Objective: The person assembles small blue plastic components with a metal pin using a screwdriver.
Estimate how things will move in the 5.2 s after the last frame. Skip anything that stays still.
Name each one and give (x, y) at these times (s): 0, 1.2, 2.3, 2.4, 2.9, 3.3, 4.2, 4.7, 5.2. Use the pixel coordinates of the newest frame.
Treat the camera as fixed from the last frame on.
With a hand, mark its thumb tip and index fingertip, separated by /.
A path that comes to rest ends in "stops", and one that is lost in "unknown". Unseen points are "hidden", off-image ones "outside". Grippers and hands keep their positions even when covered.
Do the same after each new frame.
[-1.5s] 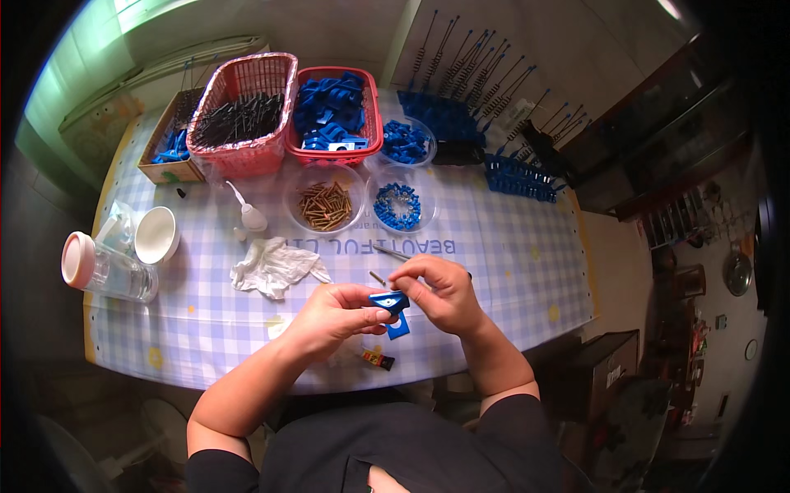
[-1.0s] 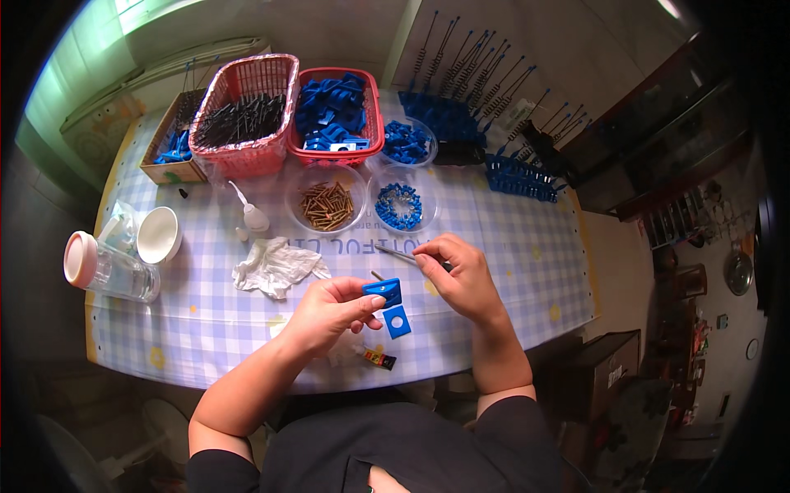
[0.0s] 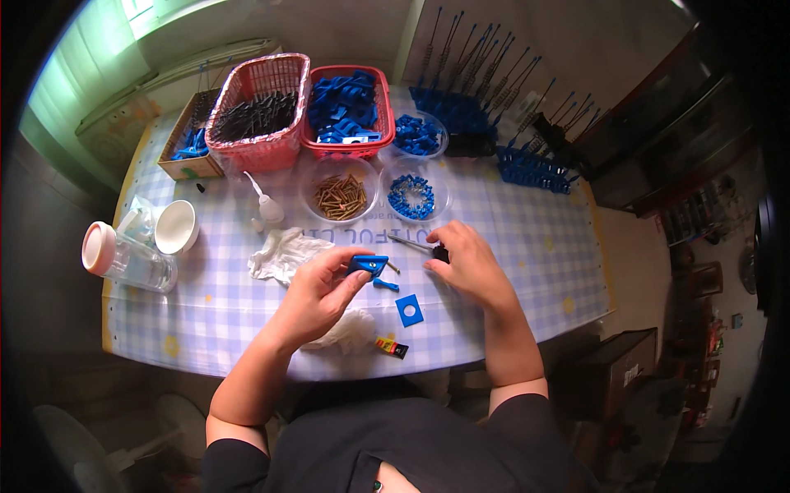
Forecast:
blue plastic hinge base: (369, 264) (362, 255) (397, 244) (398, 245) (402, 247) (394, 243) stops
black-handled screwdriver: (434, 250) (454, 269) (464, 266) (464, 267) (462, 268) (461, 269) hidden hidden (456, 272)
left hand: (367, 278)/(371, 257) (365, 266)/(361, 262) (392, 250)/(398, 238) (392, 250)/(398, 239) (394, 253)/(400, 242) (387, 250)/(396, 238) stops
right hand: (429, 262)/(433, 243) (463, 279)/(446, 256) (471, 265)/(460, 261) (471, 264)/(459, 260) (457, 273)/(450, 272) (470, 271)/(460, 270) (455, 285)/(440, 275) (450, 290)/(444, 286) (460, 280)/(456, 278)

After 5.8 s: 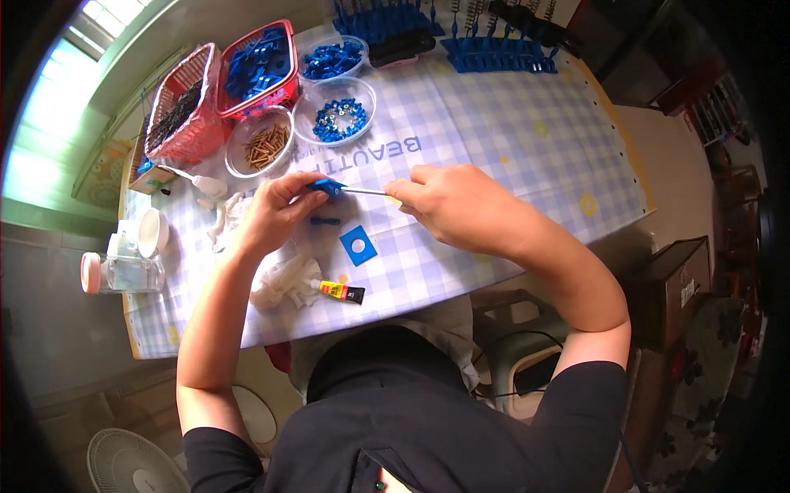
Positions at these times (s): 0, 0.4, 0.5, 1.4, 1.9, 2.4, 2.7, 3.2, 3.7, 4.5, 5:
blue plastic hinge base: (327, 187) (329, 183) (329, 183) (330, 185) (320, 174) (328, 191) (315, 206) (301, 213) (294, 210) (314, 216) (291, 197)
black-handled screwdriver: (393, 194) (397, 208) (398, 208) (390, 218) (396, 208) (393, 223) (386, 234) (381, 222) (378, 205) (397, 179) (397, 179)
left hand: (323, 194)/(329, 182) (325, 192)/(329, 180) (327, 193)/(330, 182) (333, 199)/(331, 182) (311, 171)/(322, 172) (306, 186)/(325, 187) (294, 208)/(313, 199) (288, 219)/(300, 206) (279, 214)/(292, 201) (304, 224)/(310, 204) (279, 206)/(297, 193)
right hand: (414, 208)/(400, 195) (405, 220)/(390, 199) (405, 222)/(389, 200) (394, 227)/(383, 206) (399, 220)/(385, 195) (403, 239)/(381, 206) (403, 251)/(372, 224) (400, 239)/(364, 215) (396, 217)/(363, 195) (334, 210)/(334, 204) (318, 190)/(323, 185)

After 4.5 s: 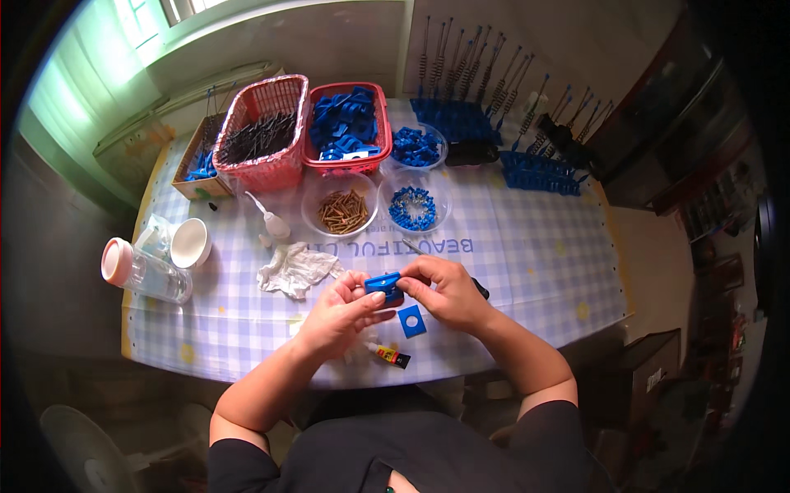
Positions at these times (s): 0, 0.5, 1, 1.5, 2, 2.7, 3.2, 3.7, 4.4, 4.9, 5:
blue plastic hinge base: (383, 287) (365, 265) (358, 266) (368, 272) (373, 278) (377, 283) (376, 287) (363, 275) (373, 283) stops
small blue plastic lever: (390, 295) (390, 295) (387, 298) (396, 267) (406, 259) (375, 280) (373, 282) (356, 270) (365, 276) stops
left hand: (375, 293)/(377, 275) (356, 272)/(368, 262) (347, 265)/(353, 248) (365, 284)/(361, 248) (373, 292)/(368, 258) (382, 296)/(377, 266) (382, 294)/(381, 274) (361, 278)/(364, 260) (363, 285)/(372, 262) (371, 290)/(374, 260) (369, 288)/(371, 258)
right hand: (403, 288)/(401, 282) (395, 268)/(398, 264) (396, 302)/(399, 292) (407, 274)/(391, 254) (406, 262)/(402, 252) (389, 286)/(386, 270) (385, 288)/(378, 278) (399, 288)/(399, 269) (395, 291)/(396, 282) (395, 289)/(392, 277) (396, 290)/(391, 277)

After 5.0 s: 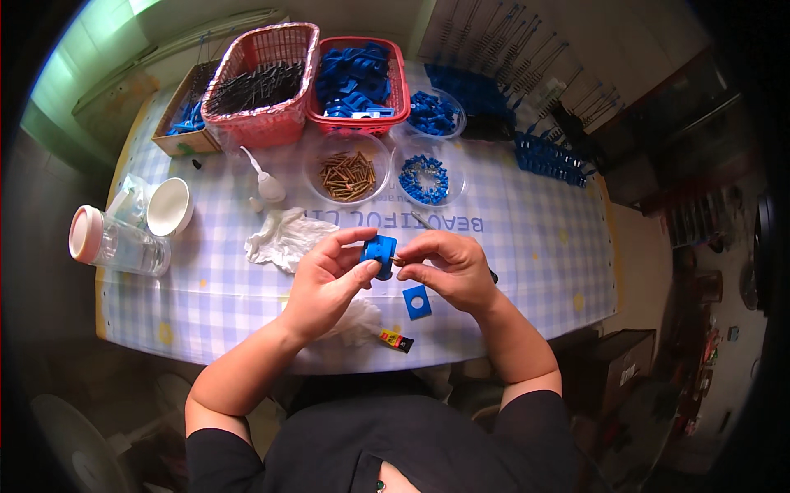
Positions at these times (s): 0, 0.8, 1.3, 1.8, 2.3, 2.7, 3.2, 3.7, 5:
small blue plastic lever: (373, 251) (370, 252) (368, 255) (367, 260) (378, 271) (375, 274) (377, 273) (377, 278) (380, 269)
brass metal pin: (396, 259) (389, 263) (387, 268) (392, 267) (392, 269) (393, 270) (392, 273) (390, 275) (395, 266)
left hand: (375, 265)/(377, 231) (369, 263)/(375, 232) (366, 264)/(373, 234) (370, 272)/(378, 242) (373, 275)/(377, 259) (374, 279)/(375, 263) (370, 279)/(376, 262) (371, 281)/(381, 262) (379, 285)/(377, 236)
right hand: (403, 269)/(400, 254) (391, 269)/(400, 262) (388, 278)/(399, 271) (392, 273)/(402, 270) (397, 275)/(404, 270) (396, 278)/(406, 269) (398, 283)/(402, 272) (396, 283)/(400, 275) (402, 269)/(409, 264)

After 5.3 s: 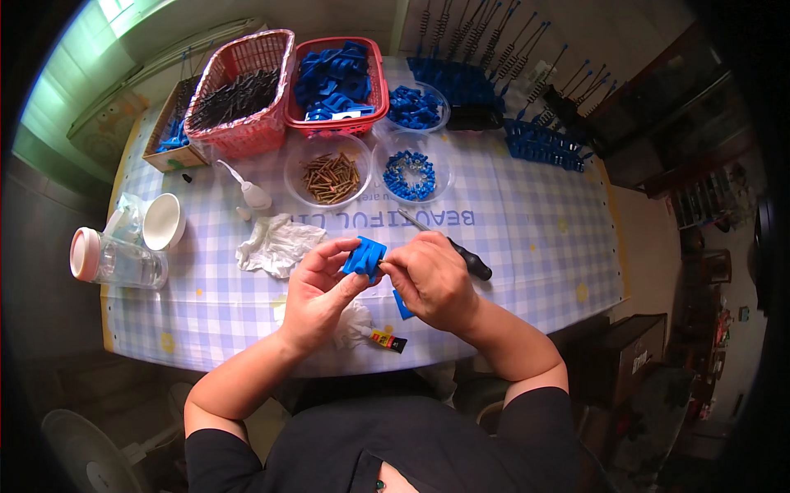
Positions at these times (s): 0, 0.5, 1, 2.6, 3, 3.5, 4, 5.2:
small blue plastic lever: (353, 265) (364, 270) (356, 261) (360, 250) (363, 250) (359, 254) (364, 269) (361, 289)
left hand: (359, 276)/(357, 235) (357, 276)/(361, 249) (357, 273)/(361, 255) (355, 259)/(369, 246) (354, 260)/(367, 247) (356, 266)/(367, 252) (359, 280)/(369, 261) (356, 289)/(362, 276)
right hand: (389, 263)/(395, 261) (385, 269)/(393, 264) (382, 272)/(391, 267) (381, 266)/(387, 261) (387, 268)/(393, 264) (384, 274)/(388, 267) (387, 274)/(385, 274) (384, 269)/(387, 286)

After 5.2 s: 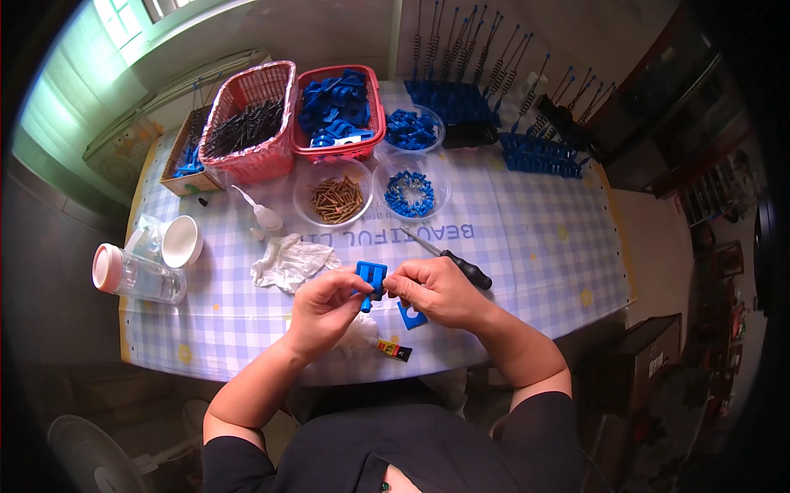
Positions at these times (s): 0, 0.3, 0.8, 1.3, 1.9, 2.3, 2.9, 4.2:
small blue plastic lever: (367, 301) (364, 294) (359, 274) (356, 264) (361, 269) (364, 269) (366, 279) (386, 298)
brass metal pin: (383, 287) (382, 285) (380, 286) (379, 282) (380, 289) (383, 284) (384, 285) (400, 293)
left hand: (362, 301)/(367, 288) (363, 299)/(368, 281) (353, 287)/(371, 269) (347, 281)/(369, 266) (353, 283)/(374, 266) (357, 286)/(373, 264) (355, 285)/(377, 260) (383, 313)/(380, 252)
right hand: (388, 282)/(391, 298) (386, 282)/(388, 292) (388, 295)/(387, 285) (392, 289)/(392, 275) (391, 296)/(390, 285) (388, 297)/(389, 287) (390, 289)/(396, 283) (401, 307)/(406, 287)

